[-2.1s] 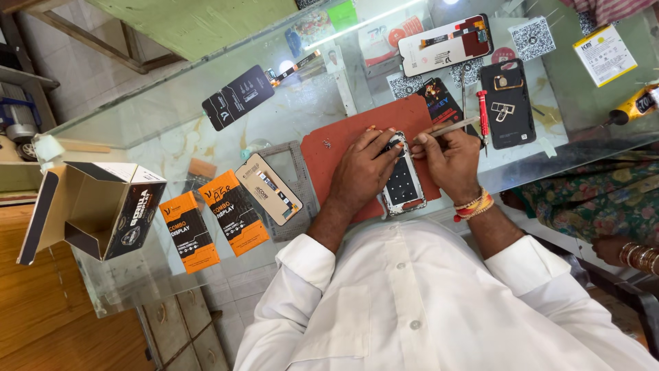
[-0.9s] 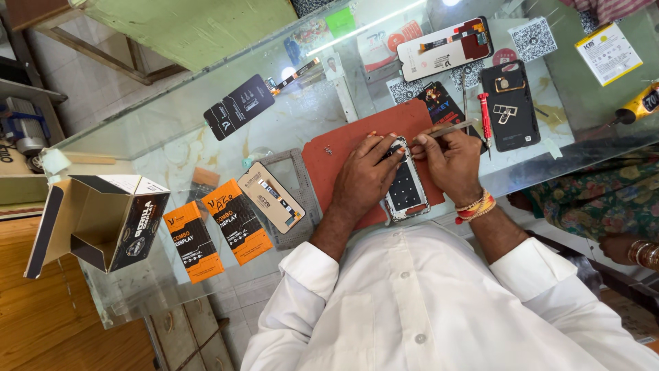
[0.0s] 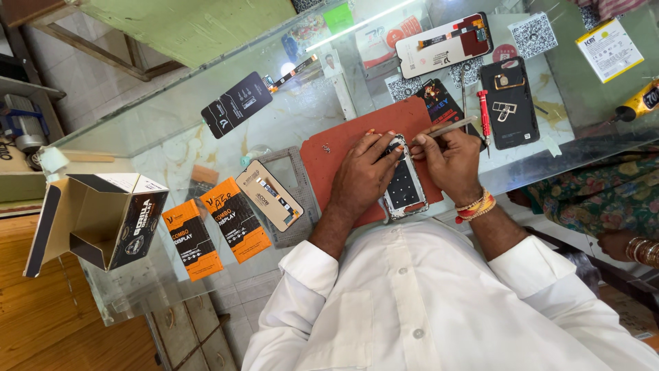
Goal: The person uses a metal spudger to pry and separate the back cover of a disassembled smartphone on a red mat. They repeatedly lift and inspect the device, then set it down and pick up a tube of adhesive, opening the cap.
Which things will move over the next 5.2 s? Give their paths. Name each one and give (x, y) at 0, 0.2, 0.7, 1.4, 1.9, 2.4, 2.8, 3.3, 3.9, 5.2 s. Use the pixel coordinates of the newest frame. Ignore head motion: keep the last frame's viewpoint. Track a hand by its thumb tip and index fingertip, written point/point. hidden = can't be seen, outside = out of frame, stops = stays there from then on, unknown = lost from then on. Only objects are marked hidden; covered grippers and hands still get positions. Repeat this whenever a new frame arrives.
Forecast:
disassembled smartphone chassis: (402, 178) (400, 170) (390, 178) (332, 194) (309, 187) (301, 164) (278, 152) (277, 161) (270, 145) (275, 116)
flat metal tweezers (prying tool): (444, 131) (446, 122) (416, 131) (351, 155) (349, 181) (326, 198) (328, 166) (331, 164) (321, 143) (331, 106)
left hand: (397, 164)/(401, 149) (395, 156)/(398, 140) (385, 161)/(385, 140) (330, 179)/(328, 161) (294, 166)/(288, 151) (295, 153)/(284, 131) (299, 158)/(287, 128) (296, 169)/(300, 148) (290, 155)/(294, 131) (296, 128)/(299, 102)
right hand: (420, 133)/(419, 135) (421, 125)/(418, 127) (409, 138)/(412, 130) (351, 154)/(355, 148) (331, 172)/(343, 167) (309, 208)/(323, 171) (321, 163)/(318, 157) (314, 157)/(317, 151) (305, 137)/(304, 131) (313, 103)/(313, 96)

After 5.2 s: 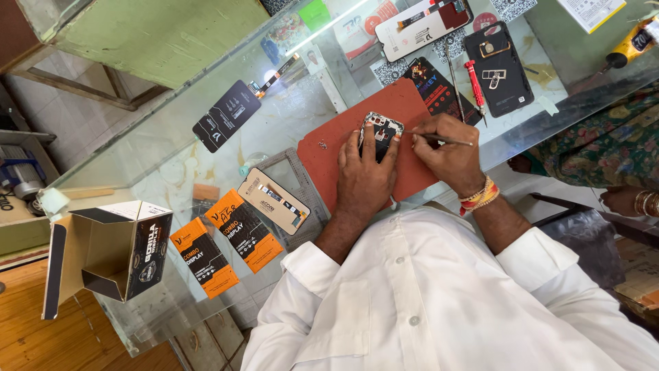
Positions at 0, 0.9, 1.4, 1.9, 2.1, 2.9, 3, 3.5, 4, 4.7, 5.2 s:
disassembled smartphone chassis: (372, 153) (365, 143) (356, 132) (354, 119) (356, 115) (362, 110) (365, 109) (372, 106) (375, 106) (379, 106) (380, 103)
flat metal tweezers (prying tool): (439, 138) (435, 133) (426, 122) (426, 107) (428, 100) (436, 94) (439, 90) (445, 86) (449, 86) (453, 84) (455, 84)
left hand: (394, 161)/(397, 136) (381, 155)/(394, 129) (376, 145)/(386, 117) (376, 133)/(386, 104) (379, 129)/(387, 100) (385, 119)/(394, 93) (388, 118)/(397, 91) (397, 116)/(405, 88) (400, 114)/(410, 87) stops
right hand: (416, 137)/(418, 131) (411, 130)/(413, 126) (403, 117)/(405, 112) (402, 103)/(404, 98) (403, 99)/(405, 94) (413, 89)/(413, 85) (415, 88)/(417, 84) (421, 86)/(424, 79) (426, 85)/(424, 78) (430, 83)/(431, 77) (430, 83)/(432, 77)

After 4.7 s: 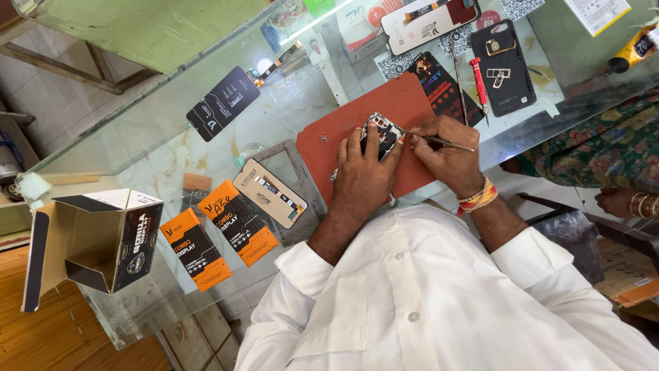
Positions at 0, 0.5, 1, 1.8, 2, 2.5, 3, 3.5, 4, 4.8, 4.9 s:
flat metal tweezers (prying tool): (439, 140) (440, 140) (450, 130) (410, 146) (418, 143) (471, 107) (426, 119) (426, 101) (432, 98) (439, 96) (438, 95)
left hand: (390, 161)/(401, 137) (390, 161)/(401, 135) (392, 155)/(402, 133) (386, 161)/(385, 127) (388, 158)/(399, 131) (385, 161)/(392, 135) (389, 157)/(384, 124) (392, 150)/(385, 119) (397, 148)/(389, 116) stops
right hand: (417, 136)/(418, 132) (417, 136)/(418, 131) (424, 128)/(425, 123) (408, 128)/(411, 125) (412, 125)/(415, 120) (446, 89)/(461, 98) (409, 124)/(404, 118) (403, 113)/(401, 112) (409, 110)/(408, 109) stops

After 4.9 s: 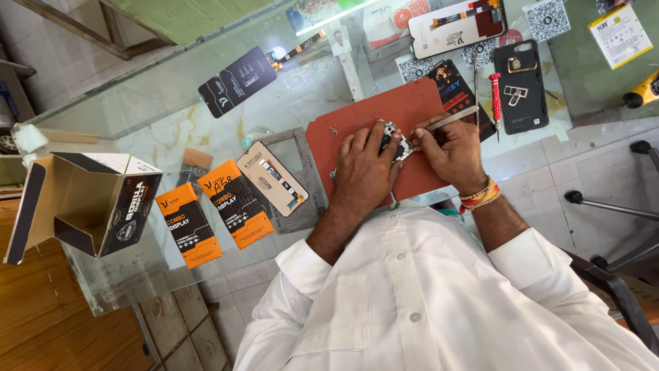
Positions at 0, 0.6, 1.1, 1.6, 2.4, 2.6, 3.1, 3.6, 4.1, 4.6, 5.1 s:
left hand: (401, 165)/(398, 135) (403, 164)/(400, 134) (405, 163)/(402, 133) (408, 161)/(405, 133) (411, 162)/(408, 133) stops
right hand: (420, 130)/(418, 130) (422, 131)/(420, 132) (425, 129)/(422, 131) (428, 129)/(425, 131) (431, 129)/(428, 132) stops

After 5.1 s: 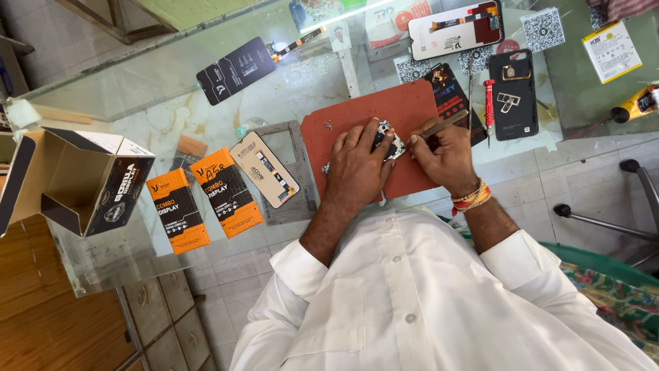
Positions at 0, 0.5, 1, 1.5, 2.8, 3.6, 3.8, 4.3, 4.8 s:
flat metal tweezers (prying tool): (437, 128) (440, 127) (436, 126) (454, 121) (440, 156) stops
right hand: (415, 136)/(413, 139) (416, 133)/(413, 137) (413, 132)/(411, 136) (424, 126)/(423, 126) (416, 151)/(418, 147) stops

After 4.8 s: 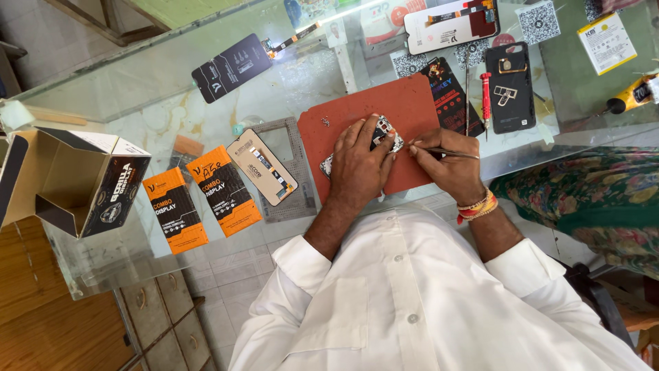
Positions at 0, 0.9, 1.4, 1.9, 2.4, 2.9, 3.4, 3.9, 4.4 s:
flat metal tweezers (prying tool): (442, 150) (426, 173) (422, 176) (425, 175) (426, 175) (426, 173) stops
right hand: (414, 146)/(417, 143) (405, 159)/(411, 157) (404, 159)/(411, 161) (404, 160)/(412, 161) (405, 159)/(414, 159) stops

